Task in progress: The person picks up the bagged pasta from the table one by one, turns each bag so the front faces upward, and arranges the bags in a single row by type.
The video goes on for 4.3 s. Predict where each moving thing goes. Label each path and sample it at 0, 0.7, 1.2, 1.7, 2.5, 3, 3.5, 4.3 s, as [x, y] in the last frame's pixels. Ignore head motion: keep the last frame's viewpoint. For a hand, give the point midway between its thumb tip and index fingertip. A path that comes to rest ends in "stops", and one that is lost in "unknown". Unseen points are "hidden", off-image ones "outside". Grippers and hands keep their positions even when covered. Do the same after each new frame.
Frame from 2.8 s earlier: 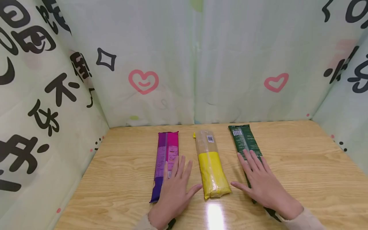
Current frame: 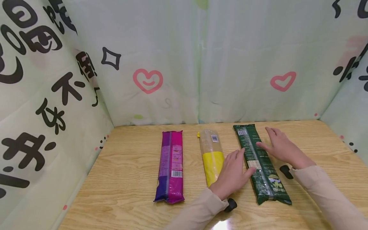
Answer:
right hand: [264, 135] [262, 136] [263, 136] [262, 137] [260, 139] [260, 141] [260, 141] [261, 138]

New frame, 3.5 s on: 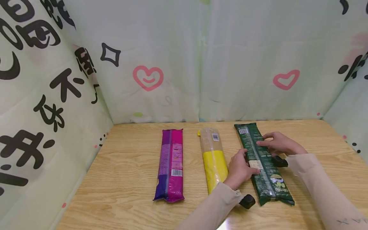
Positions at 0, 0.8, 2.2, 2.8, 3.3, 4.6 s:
green spaghetti bag with red label: [260, 161] [261, 160] [263, 156] [263, 155] [262, 155] [259, 153]
left hand: [257, 158] [257, 157] [261, 150] [263, 150] [262, 151] [255, 150]
right hand: [261, 140] [263, 137] [263, 132] stops

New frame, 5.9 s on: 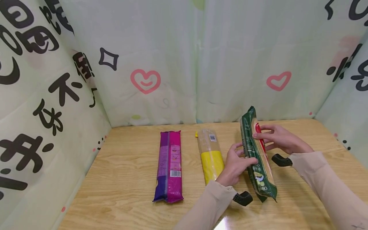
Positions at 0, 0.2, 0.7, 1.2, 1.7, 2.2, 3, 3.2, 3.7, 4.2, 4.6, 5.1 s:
left hand: [253, 149] [254, 149] [257, 149] [259, 149] [264, 151] [262, 152] [258, 150] [257, 150] [259, 149] [262, 151] [262, 150] [259, 150]
right hand: [259, 131] [259, 130] [261, 127] [261, 126] [263, 127] [261, 127] [261, 127] [262, 127] [262, 127] [265, 129] [268, 125] [268, 125]

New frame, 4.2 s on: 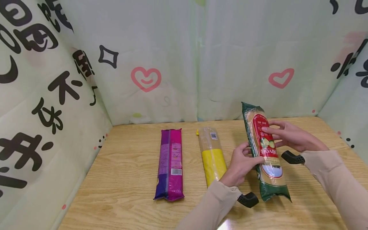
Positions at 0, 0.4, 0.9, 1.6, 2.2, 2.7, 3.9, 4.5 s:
green spaghetti bag with red label: [264, 149] [266, 148] [266, 147] [265, 147] [266, 148] [267, 149] [266, 155] [267, 157]
right hand: [266, 127] [269, 124] [270, 123] [272, 121] [272, 122] [271, 124] [269, 133] [268, 134]

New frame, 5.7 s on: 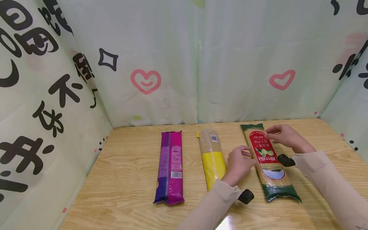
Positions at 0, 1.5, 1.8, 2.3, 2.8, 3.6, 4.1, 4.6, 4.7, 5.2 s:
left hand: [258, 153] [229, 145] [219, 145] [212, 147] [208, 150] [207, 151] [210, 152] stops
right hand: [267, 133] [249, 135] [247, 137] [241, 142] [235, 145] [228, 146] [225, 147] stops

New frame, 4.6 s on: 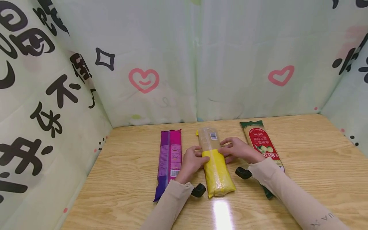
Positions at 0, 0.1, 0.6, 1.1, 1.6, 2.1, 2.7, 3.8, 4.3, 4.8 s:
yellow and clear spaghetti bag: [214, 162] [215, 162] [214, 162] [214, 161] [215, 160] [215, 159] [213, 157] [211, 155] [210, 153] [211, 152]
right hand: [223, 146] [223, 146] [223, 146] [223, 145] [223, 142] [223, 141] [221, 141] [219, 140] [221, 137] [221, 137]

